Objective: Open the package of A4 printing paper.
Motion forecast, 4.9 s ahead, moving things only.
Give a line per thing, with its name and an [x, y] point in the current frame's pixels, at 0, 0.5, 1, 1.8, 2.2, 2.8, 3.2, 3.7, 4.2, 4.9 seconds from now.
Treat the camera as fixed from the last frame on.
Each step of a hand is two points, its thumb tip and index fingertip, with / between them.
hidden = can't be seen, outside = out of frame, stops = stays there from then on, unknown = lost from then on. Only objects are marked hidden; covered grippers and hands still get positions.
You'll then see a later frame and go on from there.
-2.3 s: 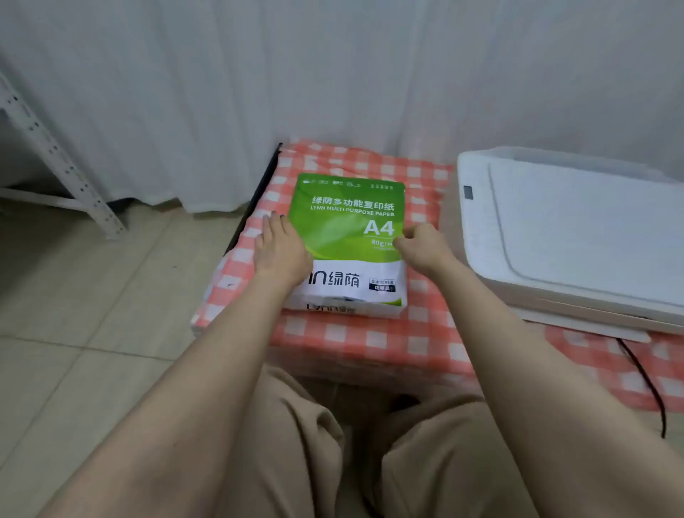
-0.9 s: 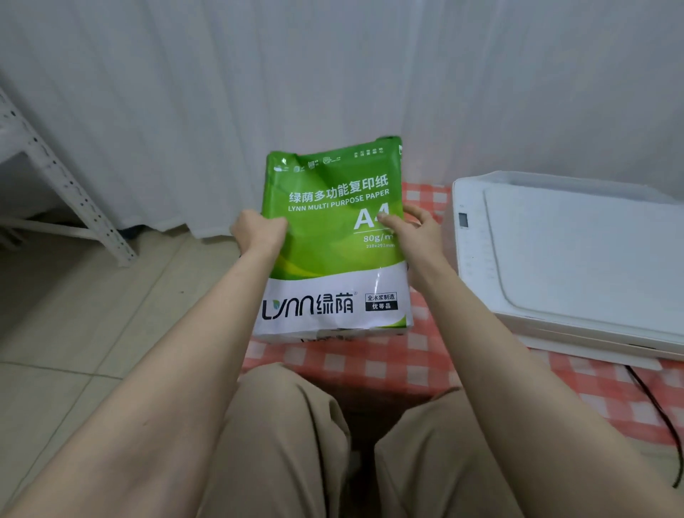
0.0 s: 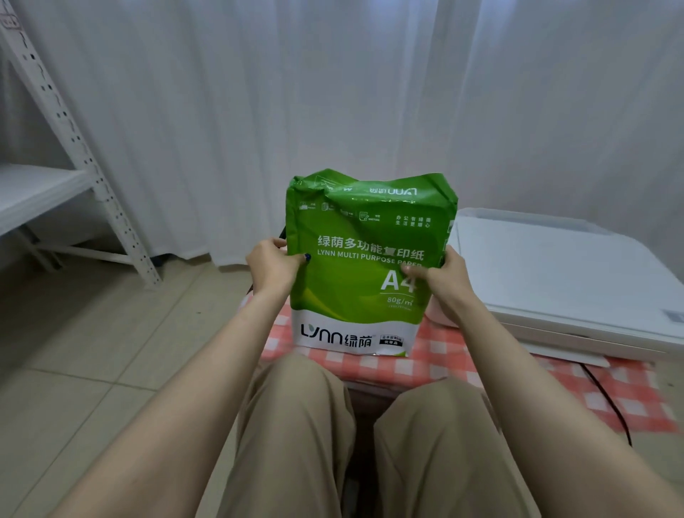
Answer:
left hand: [306, 252]/[289, 245] [305, 189]/[297, 211] [396, 192]/[391, 177] [392, 186]/[389, 188] [387, 193]/[386, 192] [384, 206]/[382, 206] [388, 221]/[384, 219] [367, 192]/[348, 166] [340, 194]/[325, 212] [313, 194]/[336, 197]
right hand: [401, 270]/[412, 246] [435, 191]/[427, 203] [419, 218]/[428, 198] [425, 187]/[430, 201] [408, 204]/[415, 209] [405, 205]/[414, 212] [403, 199]/[412, 203] [402, 197]/[402, 201] [401, 195]/[403, 198] [414, 210]/[404, 205]

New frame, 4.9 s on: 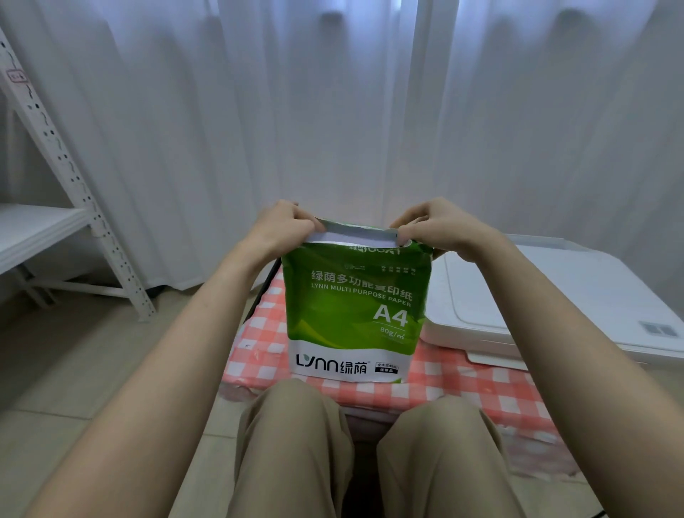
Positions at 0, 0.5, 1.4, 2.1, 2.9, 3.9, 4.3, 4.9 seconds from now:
left hand: [305, 229]/[326, 229] [272, 222]/[310, 210] [308, 238]/[318, 241] [310, 240]/[310, 244] [313, 239]/[310, 240] [309, 233]/[306, 237] [310, 229]/[309, 236] [322, 236]/[316, 231]
right hand: [399, 239]/[389, 235] [405, 225]/[407, 214] [363, 229]/[358, 233] [359, 246]/[361, 249] [371, 238]/[364, 246] [370, 242]/[363, 250] [355, 238]/[351, 245] [352, 240]/[352, 247]

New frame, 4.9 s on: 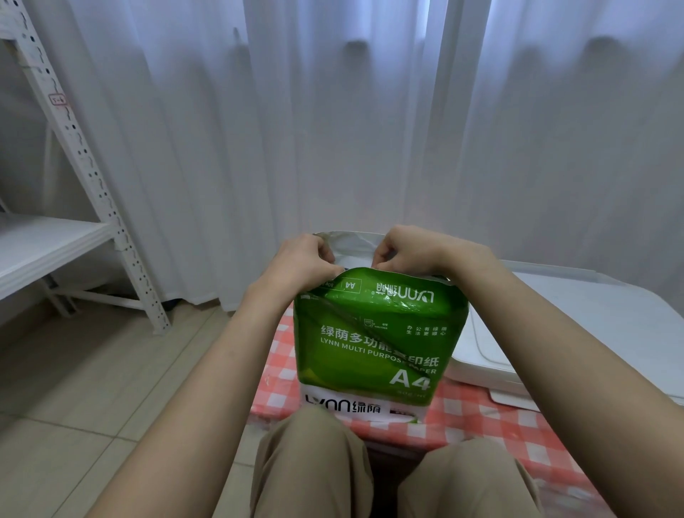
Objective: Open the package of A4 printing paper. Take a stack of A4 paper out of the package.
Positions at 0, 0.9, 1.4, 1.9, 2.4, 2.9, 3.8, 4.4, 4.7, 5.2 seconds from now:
stack of white A4 sheets: hidden hidden hidden hidden [352, 248] [378, 205] [496, 125] [538, 206] [549, 223] [537, 308]
left hand: [341, 265]/[334, 259] [348, 265]/[339, 258] [347, 266]/[337, 260] [344, 262]/[334, 259] [342, 252]/[313, 230] [332, 224]/[315, 232] [333, 229]/[323, 239] [332, 228]/[320, 237] [335, 230]/[324, 236] [337, 235]/[326, 239]
right hand: [372, 271]/[372, 277] [381, 280]/[372, 287] [381, 273]/[372, 280] [385, 270]/[385, 277] [375, 246]/[377, 250] [396, 158]/[391, 160] [648, 45]/[637, 55] [631, 221]/[632, 226] [627, 261]/[619, 267] [628, 336]/[618, 345]

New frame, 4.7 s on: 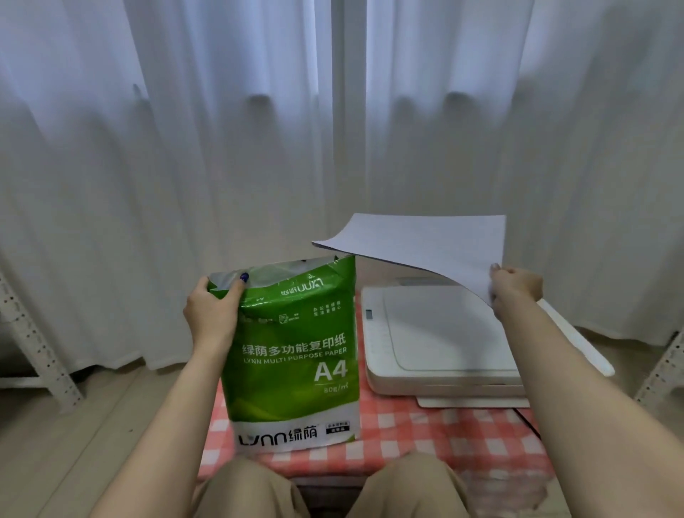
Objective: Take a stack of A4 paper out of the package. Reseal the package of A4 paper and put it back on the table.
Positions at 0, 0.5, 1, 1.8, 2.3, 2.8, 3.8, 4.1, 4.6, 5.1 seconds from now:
stack of white A4 sheets: [427, 244] [436, 315] [428, 324] [415, 322] [413, 335] stops
left hand: [243, 272]/[233, 279] [245, 277]/[236, 281] [244, 280]/[235, 284] [241, 284]/[232, 293] [237, 291]/[229, 291] [234, 298]/[208, 281] [211, 302]/[222, 307] [212, 297]/[219, 304] [209, 294]/[217, 305] [236, 290]/[235, 299]
right hand: [489, 267]/[486, 272] [504, 327]/[500, 336] [474, 328]/[491, 330] [406, 355]/[422, 334] [324, 275]/[339, 270] [332, 284]/[343, 280] [340, 290]/[347, 293] [336, 289]/[349, 299] [339, 275]/[345, 291] [339, 274]/[347, 291]

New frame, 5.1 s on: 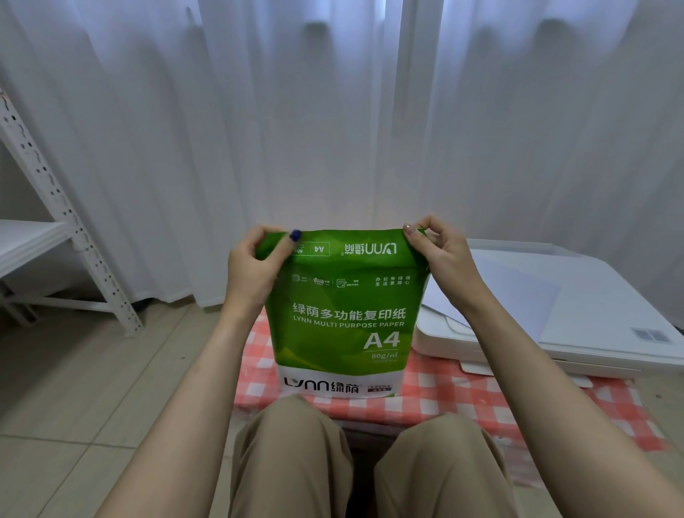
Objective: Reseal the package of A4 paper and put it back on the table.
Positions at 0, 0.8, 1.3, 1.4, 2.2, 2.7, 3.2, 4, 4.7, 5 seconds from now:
left hand: [295, 232]/[294, 240] [301, 232]/[289, 236] [283, 240]/[288, 229] [281, 238]/[297, 227] [321, 246]/[298, 264] [303, 258]/[298, 268] [380, 242]/[356, 262] [344, 230]/[325, 247] [306, 299]/[293, 286] [293, 363]/[293, 342]
right hand: [404, 224]/[412, 242] [399, 227]/[411, 238] [393, 244]/[414, 249] [392, 250]/[403, 253] [396, 250]/[412, 250] [395, 251]/[410, 246] [398, 253]/[403, 249] [399, 257]/[401, 239] [383, 335]/[385, 312] [377, 325]/[382, 309]

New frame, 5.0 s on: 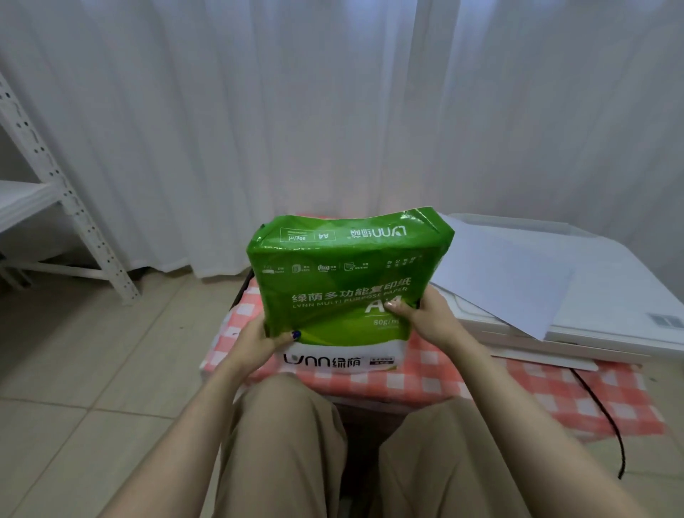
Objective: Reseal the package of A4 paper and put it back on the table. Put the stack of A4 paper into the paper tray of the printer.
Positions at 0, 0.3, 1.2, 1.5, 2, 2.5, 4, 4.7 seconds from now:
green A4 paper package: [345, 293] [338, 251] [323, 277] [325, 280] [327, 279] [323, 279] [330, 289] [330, 289]
left hand: [295, 338]/[295, 317] [285, 291]/[282, 277] [289, 282]/[285, 284] [294, 286]/[290, 286] [282, 291]/[280, 296] [276, 292]/[274, 296] [423, 310]/[420, 300] [451, 307]/[442, 289]
right hand: [384, 303]/[389, 285] [372, 263]/[381, 250] [355, 276]/[367, 257] [354, 286]/[360, 263] [359, 288]/[362, 288] [364, 282]/[357, 294] [545, 313]/[530, 347] [615, 357]/[603, 339]

